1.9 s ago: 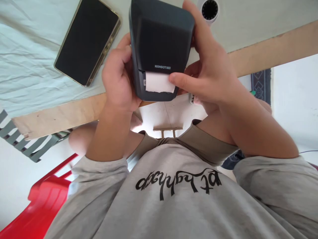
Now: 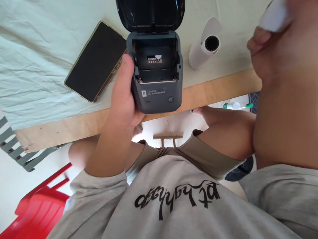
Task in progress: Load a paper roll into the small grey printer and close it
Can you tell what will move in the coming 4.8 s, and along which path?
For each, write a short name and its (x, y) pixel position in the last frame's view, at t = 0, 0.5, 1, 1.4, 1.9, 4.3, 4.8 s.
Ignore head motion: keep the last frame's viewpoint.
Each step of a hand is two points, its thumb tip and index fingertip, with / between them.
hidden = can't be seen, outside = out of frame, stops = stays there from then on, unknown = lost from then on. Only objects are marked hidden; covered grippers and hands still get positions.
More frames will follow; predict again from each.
small grey label printer: (156, 66) (158, 66) (159, 66) (159, 69) (160, 70) (163, 72) (163, 70)
white paper roll with narrow core: (274, 17) (242, 35) (255, 30) stops
white paper roll with wide black core: (205, 48) (205, 48) (206, 47) (203, 60) (206, 64) (160, 67) (166, 76)
left hand: (124, 50)/(154, 52) (129, 52)/(161, 50) (128, 50)/(159, 55) (131, 54)/(158, 59) (130, 52)/(163, 55) (139, 61)/(156, 60) (168, 87)/(155, 55)
right hand: (281, 4)/outside (227, 56)/(242, 18) (199, 66)/(207, 35) (204, 73)/(208, 39) (212, 57)/(207, 45) (177, 61)/(165, 66) (177, 100)/(170, 93)

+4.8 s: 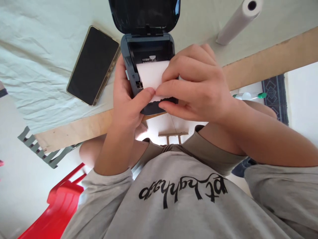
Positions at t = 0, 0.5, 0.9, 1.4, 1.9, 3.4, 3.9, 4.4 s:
small grey label printer: (148, 70) (156, 69) (155, 74) (154, 74) (155, 75) (154, 74) (160, 77) (152, 73)
white paper roll with wide black core: (152, 76) (160, 81) (165, 100) (161, 100) (162, 100) (156, 76) (165, 85) (243, 37)
left hand: (154, 88)/(139, 54) (157, 94)/(145, 59) (153, 99)/(139, 54) (149, 78)/(149, 63) (123, 68)/(143, 75) (137, 72)/(150, 61) (143, 72)/(152, 71) (136, 71)/(146, 66)

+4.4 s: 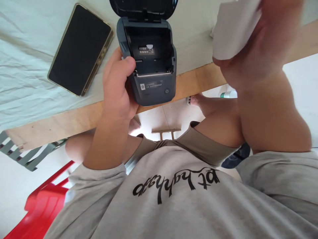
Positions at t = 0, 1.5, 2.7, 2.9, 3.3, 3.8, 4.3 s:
small grey label printer: (148, 60) (148, 57) (148, 58) (148, 59) (149, 61) (150, 60) (155, 56)
white paper roll with narrow core: (234, 17) (234, 17) (152, 27) (149, 35) (150, 52) (154, 64) (158, 69)
white paper roll with wide black core: (235, 28) (193, 30) stops
left hand: (131, 55)/(142, 51) (128, 58)/(141, 48) (131, 57)/(139, 46) (134, 59)/(140, 48) (134, 61)/(142, 52) (155, 77)/(133, 25) (157, 93)/(136, 31)
right hand: outside outside (165, 49)/(137, 15) (162, 48)/(139, 23) (168, 51)/(158, 60) (164, 93)/(163, 82) (204, 22)/outside

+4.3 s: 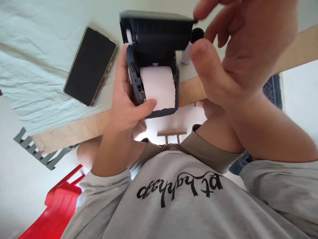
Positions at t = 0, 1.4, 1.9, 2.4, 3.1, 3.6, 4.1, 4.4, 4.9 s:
small grey label printer: (154, 72) (149, 73) (148, 75) (141, 81) (147, 82) (147, 77) stops
white paper roll with narrow core: (158, 83) (156, 99) (152, 103) (138, 92) (144, 94) (256, 21) (232, 27) (236, 25) (236, 25)
white paper roll with wide black core: (194, 40) (194, 40) (194, 40) (194, 40) (194, 40) (194, 40) (194, 40) (194, 40) (190, 51)
left hand: (158, 104)/(137, 49) (125, 72)/(132, 59) (129, 77)/(134, 63) (121, 71)/(128, 87) (125, 76)/(147, 66) (125, 70)/(138, 59) (126, 73)/(139, 60) (123, 72)/(138, 59) (126, 76)/(141, 60)
right hand: (199, 42)/(188, 4) (169, 85)/(168, 44) unknown

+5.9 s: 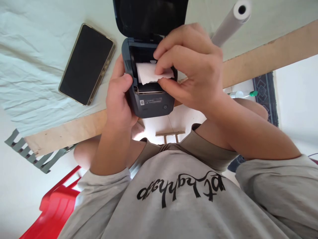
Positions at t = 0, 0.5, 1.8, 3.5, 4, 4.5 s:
white paper roll with wide black core: (153, 72) (154, 82) (155, 100) (149, 83) (155, 89) (206, 54)
left hand: (125, 73)/(139, 52) (148, 99)/(131, 44) (123, 72)/(136, 53) (130, 77)/(139, 56) (118, 74)/(137, 55) (126, 71)/(139, 50)
right hand: (169, 73)/(161, 73) (174, 91)/(170, 78) (166, 85)/(159, 37) unknown

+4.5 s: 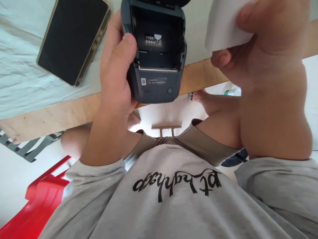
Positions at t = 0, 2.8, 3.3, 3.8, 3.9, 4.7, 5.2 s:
white paper roll with narrow core: hidden (164, 16) (149, 41) (163, 55) (163, 56) (164, 87) (166, 82)
white paper roll with wide black core: (229, 23) hidden hidden (213, 14) stops
left hand: (124, 36)/(143, 9) (146, 55)/(133, 7) (123, 49)/(133, 4) (158, 98)/(135, 1) (156, 99)/outside (146, 68)/(147, 35) (136, 58)/(139, 16)
right hand: (231, 11)/outside (170, 31)/(147, 8) (165, 49)/(163, 59) unknown

